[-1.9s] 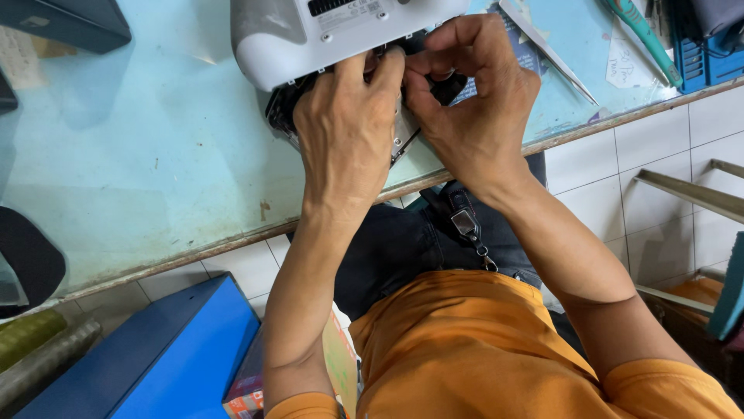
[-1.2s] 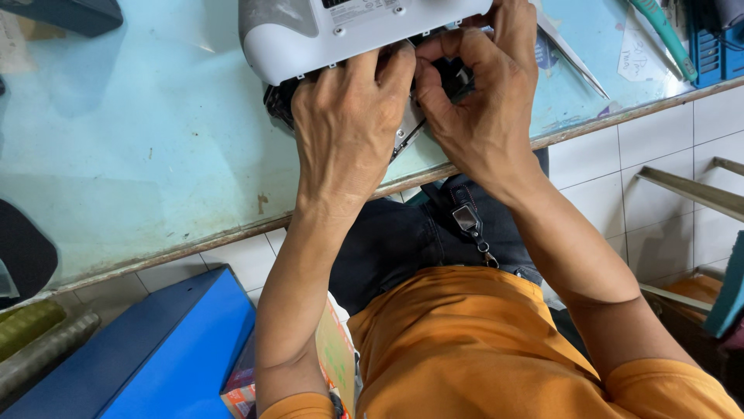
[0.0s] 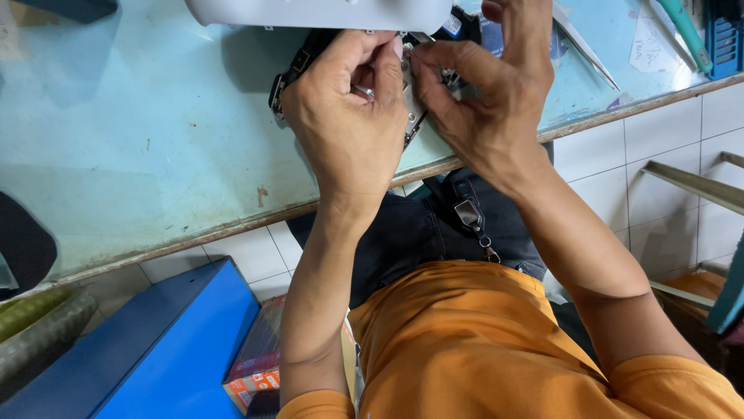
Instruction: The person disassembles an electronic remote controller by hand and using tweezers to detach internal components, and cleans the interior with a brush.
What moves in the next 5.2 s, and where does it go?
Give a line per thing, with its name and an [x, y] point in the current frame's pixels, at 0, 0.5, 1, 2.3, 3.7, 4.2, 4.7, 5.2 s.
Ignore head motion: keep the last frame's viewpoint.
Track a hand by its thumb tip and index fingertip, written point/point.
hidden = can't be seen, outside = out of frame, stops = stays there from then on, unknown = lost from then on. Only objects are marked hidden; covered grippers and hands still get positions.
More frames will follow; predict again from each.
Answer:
grey plastic controller back cover: [320, 9] [386, 11] [397, 22] [380, 29] [332, 38] stops
open controller body with exposed electronics: [407, 87] [400, 85] [407, 88] [385, 84] [393, 91] stops
left hand: [396, 38]/[395, 29] [391, 36]/[386, 29] [397, 48]/[390, 45] [382, 66]/[379, 76] [385, 71]/[381, 76] stops
right hand: [425, 71]/[434, 51] [444, 85]/[458, 63] [442, 62]/[448, 52] [421, 68]/[467, 55] [421, 67]/[434, 36] unknown

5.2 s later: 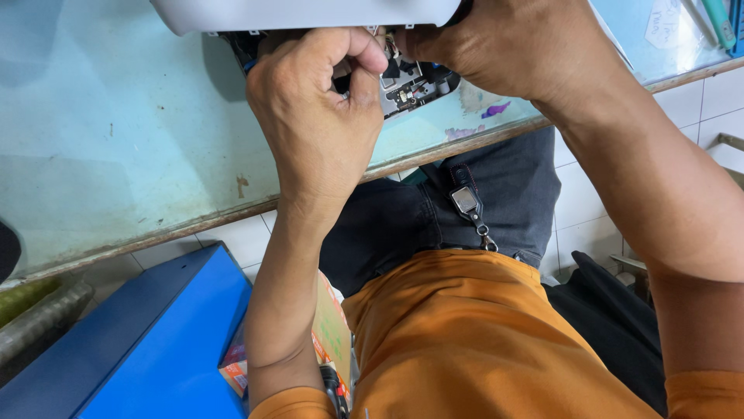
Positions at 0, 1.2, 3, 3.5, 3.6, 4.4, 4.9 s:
grey plastic controller back cover: [308, 12] [302, 13] [309, 19] [316, 18] [326, 21] [325, 5] outside
open controller body with exposed electronics: [386, 72] [388, 69] [384, 76] [378, 79] [372, 88] [351, 99] [357, 94]
left hand: [375, 46]/[370, 51] [374, 47]/[372, 51] [360, 60]/[370, 63] [338, 102]/[357, 85] [304, 102]/[318, 81] [235, 42]/outside [240, 31]/outside
right hand: [408, 47]/[418, 22] [420, 39]/[424, 20] [407, 50]/[432, 10] [440, 26]/outside [447, 16]/outside [450, 52]/outside [394, 150]/[398, 55]

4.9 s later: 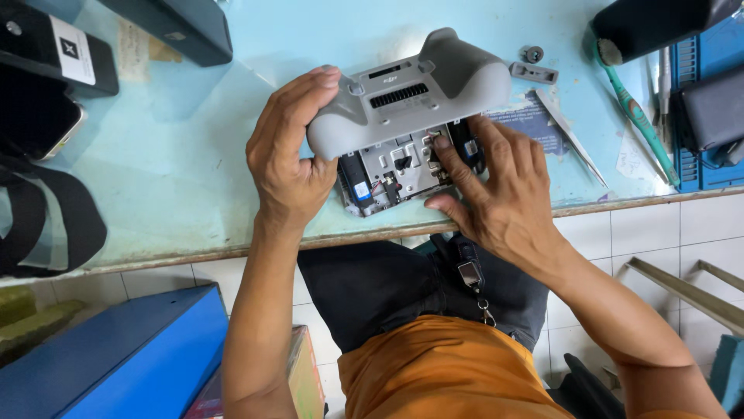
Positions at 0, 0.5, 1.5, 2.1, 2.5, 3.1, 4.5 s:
open controller body with exposed electronics: [409, 161] [413, 154] [419, 161] [419, 159] [418, 157] [417, 156] [419, 139]
left hand: [344, 110]/[331, 83] [353, 112]/[326, 70] [350, 128]/[320, 99] [347, 124]/[321, 98] [348, 125]/[322, 97] [344, 125]/[321, 96] [349, 104]/[325, 70]
right hand: [425, 205]/[440, 140] [433, 196]/[472, 127] [451, 137]/[458, 101] [445, 133]/[451, 89] [443, 128]/[449, 83] [437, 144]/[442, 95] [449, 111]/[483, 116]

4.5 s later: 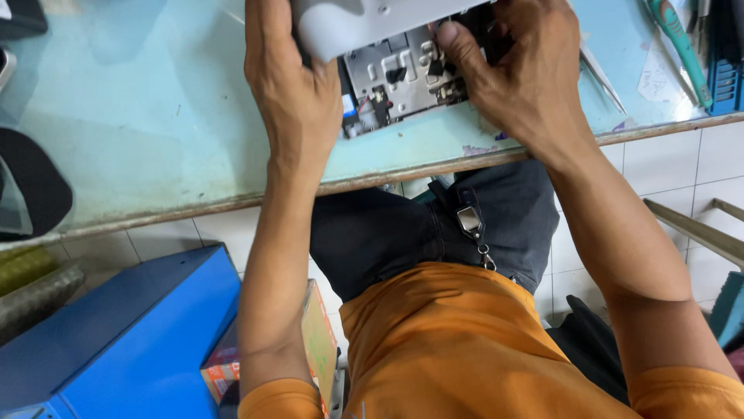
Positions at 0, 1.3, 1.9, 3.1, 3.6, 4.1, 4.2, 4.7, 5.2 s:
open controller body with exposed electronics: [409, 70] [397, 69] [396, 70] [392, 74] [391, 74] [393, 72] [392, 74] [391, 74] [397, 72]
metal tweezers: [596, 72] [544, 64] [581, 96] [534, 84] [529, 89] [525, 83] [524, 83] [527, 85] [536, 80]
left hand: [326, 31]/outside [289, 71]/outside [421, 123]/[424, 93] [404, 117]/[438, 83] [403, 118]/[436, 85] [405, 116]/[433, 84] [407, 117]/[431, 86] [403, 117]/[430, 88] [409, 119]/[420, 86]
right hand: [444, 33]/[486, 38] [563, 46]/[567, 23] [521, 83]/[569, 64] [486, 76]/[533, 57] [477, 78]/[520, 57] [476, 76]/[516, 51] [474, 77]/[516, 53] [474, 78]/[517, 56] [483, 71]/[522, 60]

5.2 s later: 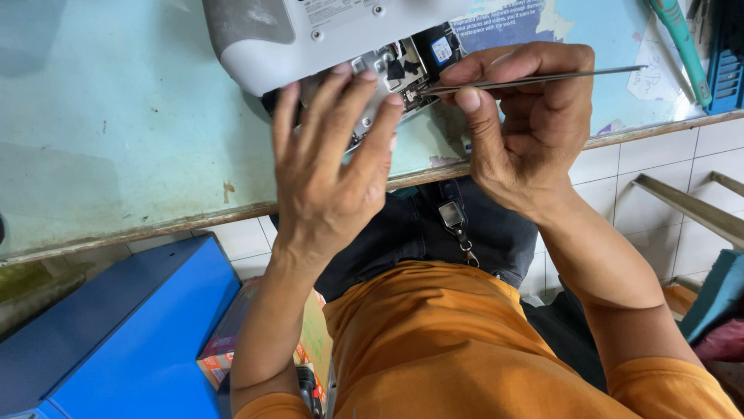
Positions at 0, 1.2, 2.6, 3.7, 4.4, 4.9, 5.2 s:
metal tweezers: [535, 79] [535, 85] [526, 66] [532, 101] [476, 163] [495, 158] [494, 150]
left hand: [386, 131]/[395, 98] [377, 140]/[375, 104] [378, 139]/[372, 100] [379, 136]/[372, 99] [375, 132]/[384, 92] [370, 136]/[405, 83] [367, 130]/[389, 88]
right hand: [465, 84]/[511, 72] [465, 87]/[502, 75] [474, 67]/[511, 53] [490, 94]/[524, 86] [449, 128]/[468, 146] [459, 133]/[490, 142] [466, 127]/[497, 135]

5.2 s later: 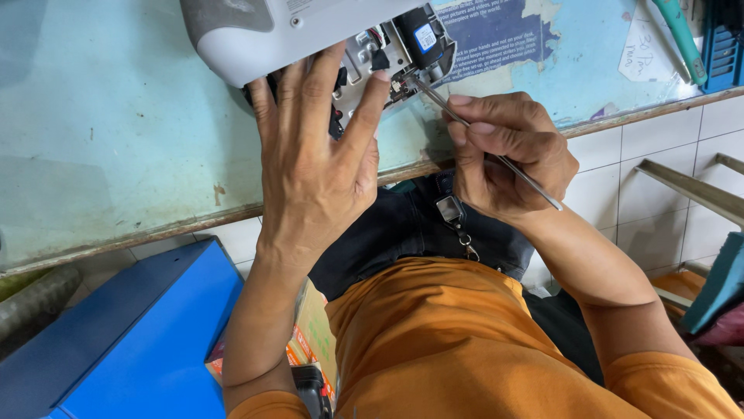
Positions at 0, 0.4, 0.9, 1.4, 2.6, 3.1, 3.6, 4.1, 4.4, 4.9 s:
metal tweezers: [486, 144] [469, 155] [474, 157] [488, 149] [492, 106] [457, 134] [450, 140] [488, 98] [493, 91] [497, 79]
left hand: [358, 127]/[378, 84] [360, 124]/[375, 89] [365, 131]/[405, 79] [365, 135]/[394, 85] [368, 127]/[366, 84] [366, 129]/[364, 82] [373, 127]/[362, 79] stops
right hand: [456, 121]/[488, 128] [438, 128]/[466, 139] [435, 128]/[466, 139] [449, 124]/[479, 130] [452, 99]/[482, 93] [422, 114]/[441, 117] [420, 115]/[442, 115] [452, 93]/[477, 82] [455, 87]/[481, 71] [465, 69]/[490, 62]

